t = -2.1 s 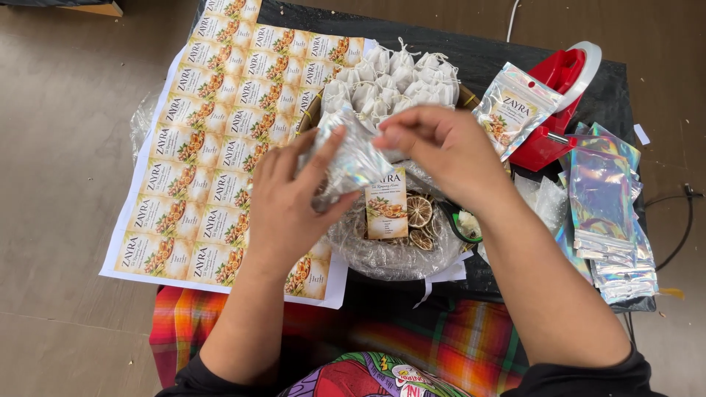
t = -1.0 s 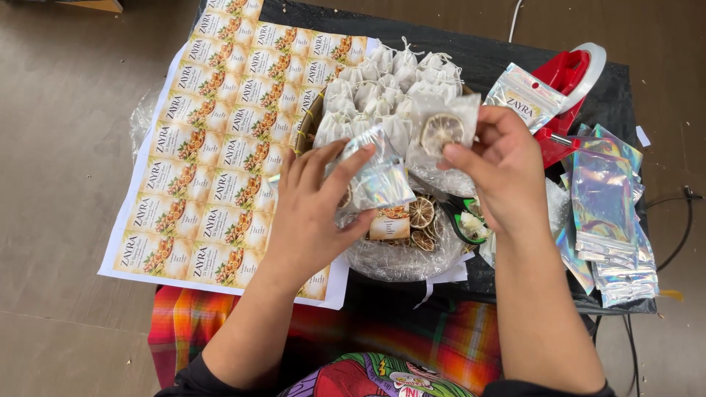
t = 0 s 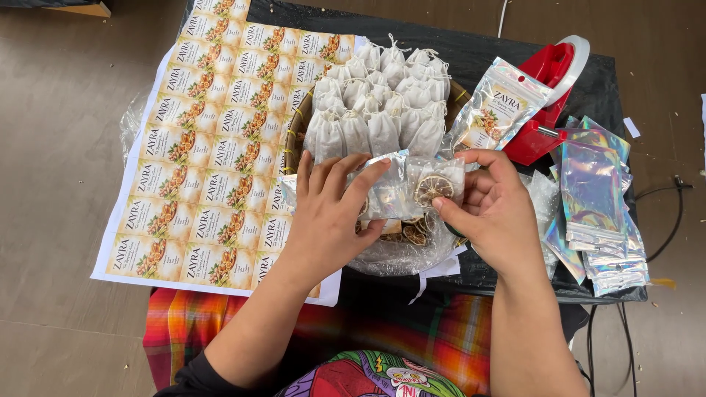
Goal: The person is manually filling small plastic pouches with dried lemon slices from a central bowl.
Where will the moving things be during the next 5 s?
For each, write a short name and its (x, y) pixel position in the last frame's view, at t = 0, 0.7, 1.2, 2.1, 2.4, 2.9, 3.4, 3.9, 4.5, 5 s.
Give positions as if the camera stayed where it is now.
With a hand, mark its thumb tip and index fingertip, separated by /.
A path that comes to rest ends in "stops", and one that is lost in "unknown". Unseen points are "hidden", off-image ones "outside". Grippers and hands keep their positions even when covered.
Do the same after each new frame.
holographic zip pouch with clear front: (359, 190) (364, 192) (365, 192) (359, 194) (359, 192) (359, 192) (361, 190) (375, 179) (375, 185) (369, 179)
small clear sachet with dried lemon slice: (435, 186) (414, 195) (408, 195) (397, 200) hidden hidden hidden (419, 179) (414, 184) (409, 179)
left hand: (374, 219)/(387, 159) (381, 223)/(397, 167) (382, 224)/(396, 170) (382, 217)/(396, 168) (382, 215)/(398, 167) (384, 202)/(401, 167) (389, 201)/(402, 169) (359, 199)/(331, 142) (359, 189)/(360, 173) (353, 188)/(352, 172)
right hand: (437, 204)/(459, 159) (427, 200)/(430, 176) (425, 197)/(434, 193) (401, 212)/(418, 182) (400, 208)/(408, 182) (402, 200)/(402, 181) (396, 192)/(394, 175) (426, 174)/(425, 164) (425, 182)/(433, 158) (425, 173)/(437, 164)

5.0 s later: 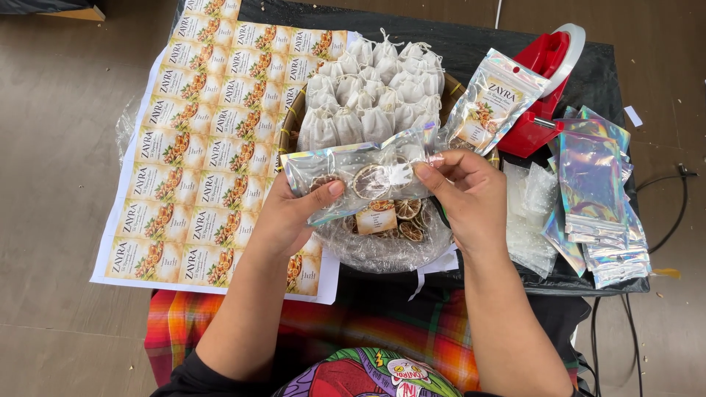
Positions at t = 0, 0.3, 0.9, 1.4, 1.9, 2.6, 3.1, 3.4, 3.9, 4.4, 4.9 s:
holographic zip pouch with clear front: (362, 175) (361, 177) (364, 177) (368, 177) (365, 180) (359, 182) (355, 170) (361, 179) (363, 183) (368, 164) (350, 194)
left hand: (345, 185)/(344, 169) (344, 187)/(345, 169) (349, 194)/(348, 170) (356, 188)/(360, 161) (354, 196)/(354, 161) (355, 198)/(352, 167) (333, 187)/(313, 134) (334, 207)/(326, 171) (340, 204)/(331, 175) (343, 182)/(274, 115) (385, 224)/(375, 162)
right hand: (419, 169)/(431, 158) (420, 171)/(430, 148) (421, 174)/(420, 151) (424, 167)/(427, 158) (390, 187)/(413, 162) (419, 174)/(415, 166) (415, 176)/(414, 167) (410, 178)/(411, 171) (414, 169)/(419, 158) (436, 160)/(430, 152) (382, 185)/(380, 180)

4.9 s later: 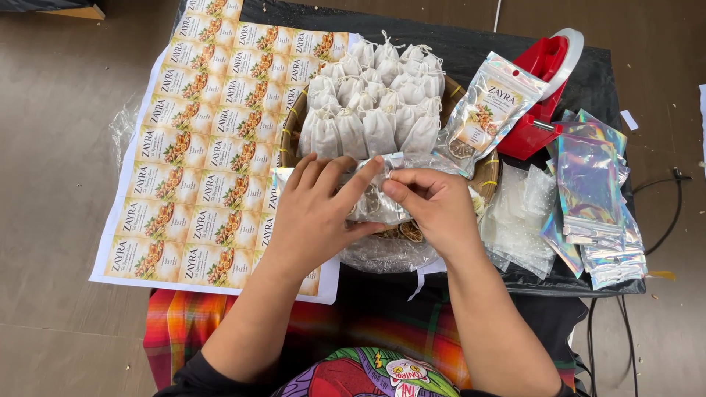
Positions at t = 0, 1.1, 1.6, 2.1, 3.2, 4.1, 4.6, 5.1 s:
holographic zip pouch with clear front: (353, 193) (343, 186) (349, 189) (349, 190) (351, 193) (368, 196) (377, 206) (374, 207)
ZAYRA label card: hidden (437, 156) (438, 183) (430, 189) (431, 200) (449, 201) (466, 213) (452, 229)
left hand: (388, 223)/(378, 162) (374, 216)/(360, 151) (382, 220)/(369, 156) (381, 221)/(370, 153) (378, 227)/(381, 164) (402, 234)/(405, 165) (401, 240)/(411, 175) (402, 242)/(414, 185)
right hand: (385, 185)/(383, 180) (453, 174)/(461, 151) (449, 200)/(458, 183) (440, 206)/(441, 186) (415, 204)/(408, 184) (438, 192)/(425, 175) (446, 202)/(437, 179) (428, 212)/(425, 193)

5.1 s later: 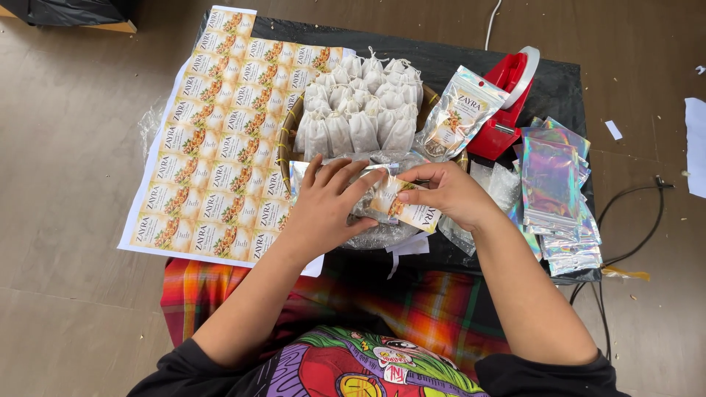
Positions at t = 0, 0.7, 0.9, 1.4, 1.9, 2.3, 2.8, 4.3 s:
ZAYRA label card: (405, 203) (393, 203) (391, 203) (391, 196) (390, 192) (395, 183) (391, 187) (381, 190)
left hand: (375, 221)/(382, 171) (370, 223)/(367, 176) (370, 224)/(367, 177) (370, 222)/(365, 174) (373, 220)/(371, 169) (350, 207)/(350, 172) (351, 210)/(349, 168) (352, 213)/(348, 165)
right hand: (396, 196)/(395, 181) (387, 196)/(400, 184) (385, 195)/(398, 182) (397, 199)/(400, 169) (383, 199)/(407, 147) (402, 188)/(422, 151) stops

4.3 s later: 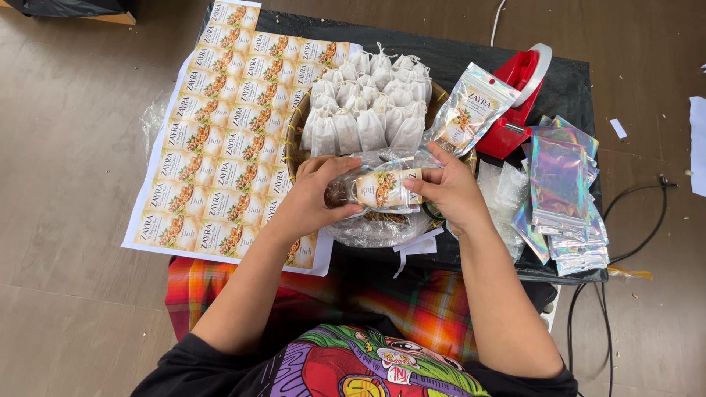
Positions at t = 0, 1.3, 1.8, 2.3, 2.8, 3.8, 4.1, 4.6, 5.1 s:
ZAYRA label card: (389, 189) (380, 189) (376, 187) (370, 191) (375, 188) stops
right hand: (405, 184)/(433, 146) (403, 186)/(436, 150) (398, 194)/(437, 146) (397, 193)/(428, 150) (402, 184)/(429, 148) (389, 188)/(426, 148) (391, 188)/(428, 147) (397, 181)/(438, 143) (397, 187)/(432, 145)

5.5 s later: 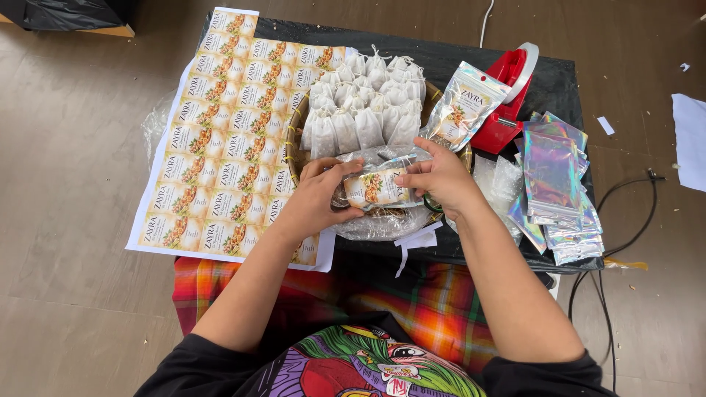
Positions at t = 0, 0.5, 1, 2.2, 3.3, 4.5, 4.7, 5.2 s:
holographic zip pouch with clear front: (371, 186) (371, 185) (372, 173) (380, 198) (385, 201) (392, 189) (398, 183) (391, 188)
ZAYRA label card: (377, 189) (374, 190) (398, 170) (384, 208) (387, 210) (393, 196) (397, 192) (396, 188)
left hand: (362, 216)/(358, 169) (362, 216)/(360, 170) (366, 192)/(361, 154) (391, 195)/(391, 174) (398, 198)/(394, 175) (393, 162)/(386, 173) (405, 153)/(391, 167) (401, 164)/(390, 172)
right hand: (397, 186)/(420, 144) (399, 185)/(421, 144) (426, 146)/(429, 72) (403, 182)/(381, 110) (412, 185)/(380, 138) (407, 164)/(415, 135) (412, 164)/(415, 136) (410, 163)/(409, 148)

